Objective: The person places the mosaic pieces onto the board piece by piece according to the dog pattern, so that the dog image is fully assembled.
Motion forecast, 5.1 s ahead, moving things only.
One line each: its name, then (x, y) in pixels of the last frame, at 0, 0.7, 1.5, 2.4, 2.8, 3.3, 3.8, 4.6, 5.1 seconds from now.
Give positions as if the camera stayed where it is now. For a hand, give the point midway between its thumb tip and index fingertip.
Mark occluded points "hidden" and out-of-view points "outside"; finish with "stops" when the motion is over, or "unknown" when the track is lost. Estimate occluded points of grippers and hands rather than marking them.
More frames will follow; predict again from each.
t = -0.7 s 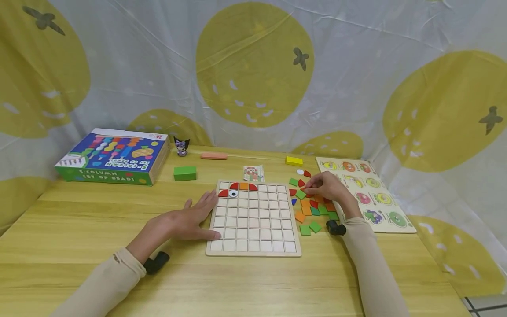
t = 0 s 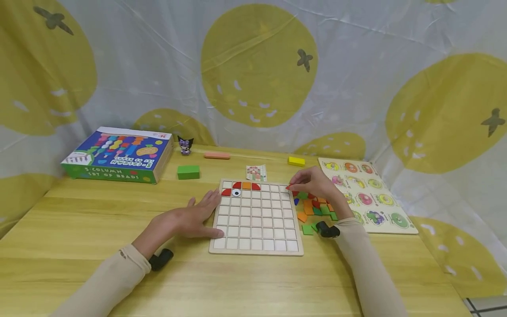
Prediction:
red triangle tile: (288, 188) (246, 194) stops
right hand: (285, 188) (242, 192) (241, 192) (288, 170) (295, 173) (297, 175) (301, 180) (303, 185) (311, 189)

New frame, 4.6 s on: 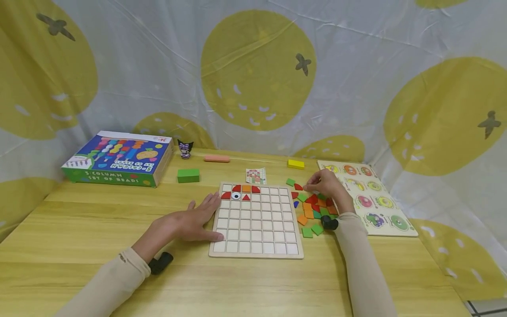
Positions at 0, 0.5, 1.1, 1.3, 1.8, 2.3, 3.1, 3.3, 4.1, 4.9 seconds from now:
round white eye tile: hidden hidden (316, 179) (312, 178) (286, 190) (263, 194) (256, 197) stops
right hand: (302, 187) (311, 192) (308, 188) (304, 187) (280, 190) (256, 193) (253, 194) (253, 193) (283, 177) (313, 182)

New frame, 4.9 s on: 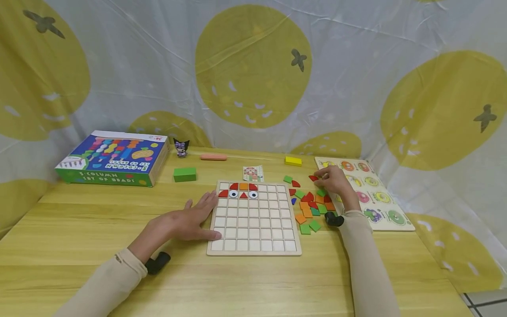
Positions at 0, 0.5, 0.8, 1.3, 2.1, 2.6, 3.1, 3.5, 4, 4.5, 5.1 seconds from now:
red quarter-circle tile: (314, 178) (311, 180) (309, 183) (303, 181) (264, 195) stops
green square tile: (299, 194) (299, 194) (299, 194) (299, 194) (299, 194) (299, 194) (299, 194) (299, 193) (298, 193) (298, 190) (279, 186)
right hand: (310, 179) (306, 183) (305, 183) (300, 180) (259, 192) (258, 194) (277, 181) (295, 191) (294, 195) (295, 192) (275, 183)

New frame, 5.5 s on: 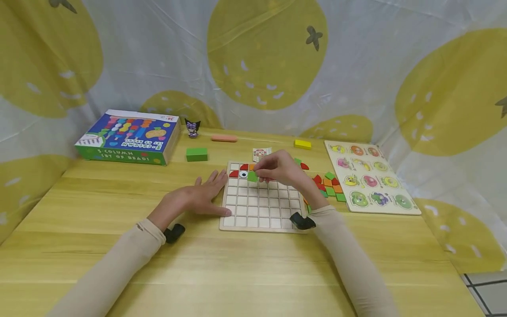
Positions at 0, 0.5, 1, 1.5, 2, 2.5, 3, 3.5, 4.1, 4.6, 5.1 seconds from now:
green square tile: (253, 177) (234, 182) stops
red quarter-circle tile: (301, 174) (301, 174) (301, 174) (301, 174) (301, 174) (301, 174) (301, 174) (302, 174) (303, 171) (284, 173) (261, 181)
right hand: (249, 174) (229, 179) (229, 179) (229, 181) (243, 174) (294, 169) (295, 175) (297, 177) (299, 174) (278, 177) (256, 181)

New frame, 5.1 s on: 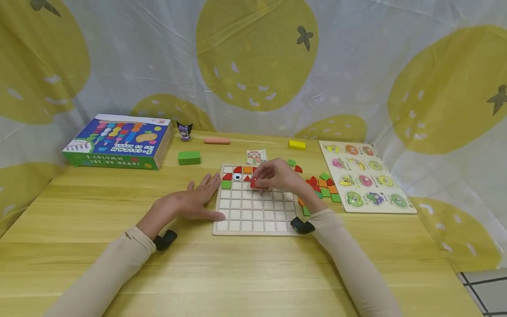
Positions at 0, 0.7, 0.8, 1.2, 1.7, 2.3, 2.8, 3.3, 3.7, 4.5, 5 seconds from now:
red quarter-circle tile: (254, 183) (241, 186) (240, 186) stops
right hand: (250, 183) (236, 186) (236, 186) (235, 184) (228, 184) (231, 186) (230, 186) (232, 186) (265, 173) (298, 175) (290, 175)

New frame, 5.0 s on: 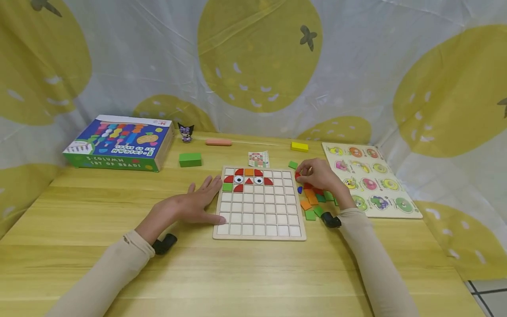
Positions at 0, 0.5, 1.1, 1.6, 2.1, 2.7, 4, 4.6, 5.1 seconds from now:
red quarter-circle tile: (298, 175) (298, 177) (265, 189) (258, 189) stops
small red tile: hidden hidden hidden hidden hidden hidden (305, 187) (305, 187) (284, 185)
right hand: (292, 177) (292, 177) (259, 187) (252, 186) (258, 176) (267, 176) (300, 188) (300, 190) (277, 183)

